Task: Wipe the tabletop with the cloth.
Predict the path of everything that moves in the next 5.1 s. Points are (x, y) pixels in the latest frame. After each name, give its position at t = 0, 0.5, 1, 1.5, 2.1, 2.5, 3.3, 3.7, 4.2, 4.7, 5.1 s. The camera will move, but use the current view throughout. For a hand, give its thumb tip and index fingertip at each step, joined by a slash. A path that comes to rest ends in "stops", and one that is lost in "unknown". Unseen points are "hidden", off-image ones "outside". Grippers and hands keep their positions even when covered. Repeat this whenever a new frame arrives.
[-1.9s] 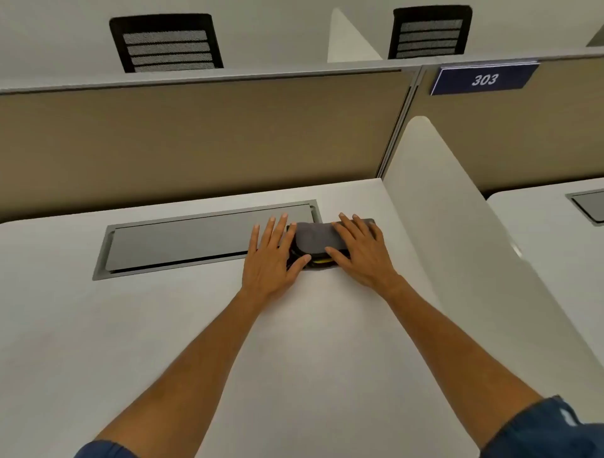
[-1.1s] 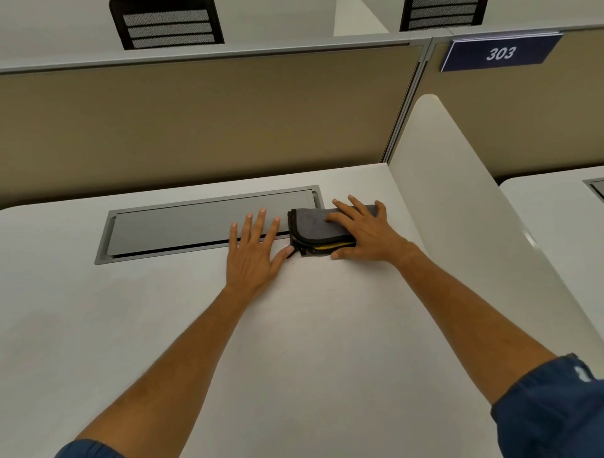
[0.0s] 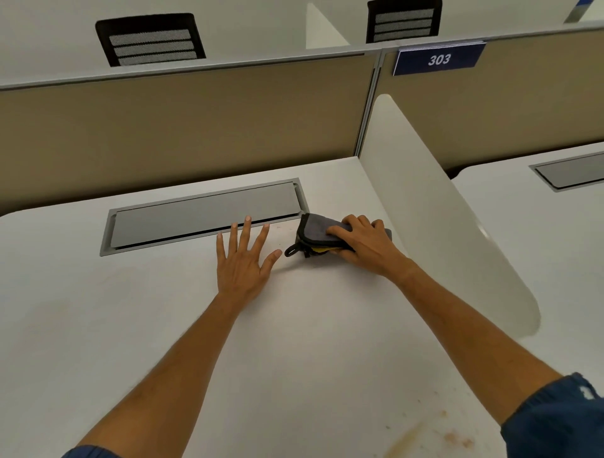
folded gray and yellow cloth with black trim: (342, 236) (394, 313) (453, 399) (466, 439) (463, 434) (483, 457) outside outside outside outside outside
left hand: (277, 252)/(262, 224) (280, 321)/(264, 278) (285, 387)/(271, 330) (284, 380)/(274, 327) (283, 363)/(281, 322) stops
right hand: (334, 250)/(331, 232) (384, 330)/(381, 306) (443, 418)/(438, 386) (430, 450)/(420, 394) (430, 429)/(420, 385) (446, 445)/(444, 398) outside/(459, 445) outside/(456, 450) outside outside outside

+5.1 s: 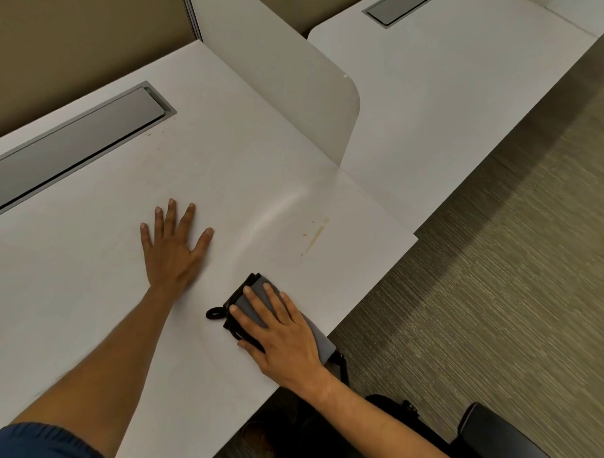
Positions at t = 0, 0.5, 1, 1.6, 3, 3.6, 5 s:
folded gray and yellow cloth with black trim: (277, 328) (267, 289) (295, 229) (351, 205) (288, 358) (255, 281) (386, 218)
left hand: (207, 231)/(188, 205) (200, 229)/(187, 205) (200, 229)/(187, 205) (201, 230)/(188, 205) (202, 230)/(187, 206) (191, 228)/(186, 205) (200, 230)/(190, 206)
right hand: (244, 336)/(240, 301) (238, 292)/(227, 265) (270, 229)/(260, 206) (328, 202)/(323, 178) (254, 374)/(241, 342) (231, 288)/(213, 265) (362, 209)/(362, 184)

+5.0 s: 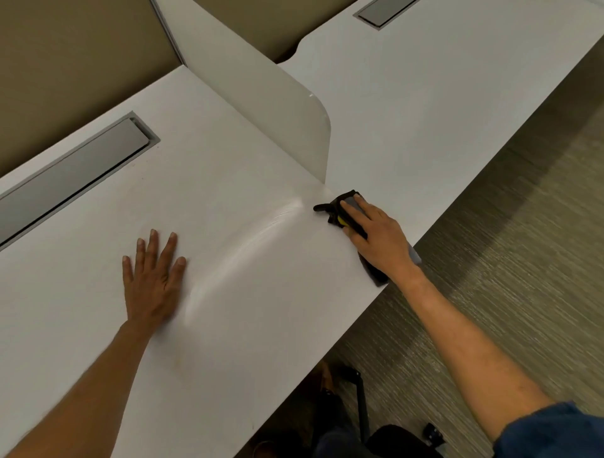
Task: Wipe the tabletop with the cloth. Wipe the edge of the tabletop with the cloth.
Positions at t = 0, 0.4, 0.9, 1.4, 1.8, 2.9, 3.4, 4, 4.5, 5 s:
folded gray and yellow cloth with black trim: (373, 237) (393, 257) (466, 268) (416, 216) (366, 208) (403, 252) (437, 283) (468, 309) (398, 284) (385, 289)
left hand: (179, 261)/(170, 237) (200, 244)/(190, 218) (275, 179)/(261, 157) (293, 170)/(274, 154) stops
right hand: (346, 229)/(345, 202) (373, 244)/(369, 216) (437, 250)/(433, 220) (396, 199)/(392, 178) (346, 191)/(339, 175) (383, 237)/(375, 217) (413, 268)/(408, 239) (453, 287)/(464, 260) (393, 267)/(421, 252) (381, 274)/(410, 254)

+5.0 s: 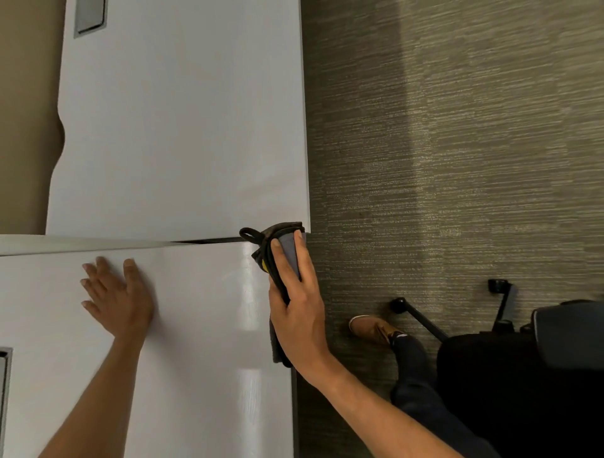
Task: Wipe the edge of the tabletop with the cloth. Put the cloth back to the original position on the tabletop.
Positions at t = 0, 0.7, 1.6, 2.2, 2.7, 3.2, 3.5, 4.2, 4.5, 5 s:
folded gray and yellow cloth with black trim: (288, 295) (291, 358) outside outside outside outside outside outside outside outside
left hand: (125, 264)/(98, 263) (125, 265)/(97, 264) (124, 265)/(97, 265) (102, 308)/(78, 298) outside outside outside outside outside outside
right hand: (275, 281)/(278, 241) (278, 344)/(278, 304) (280, 451)/(279, 412) outside/(288, 448) outside/(182, 418) outside (72, 451)/(73, 418) outside outside outside

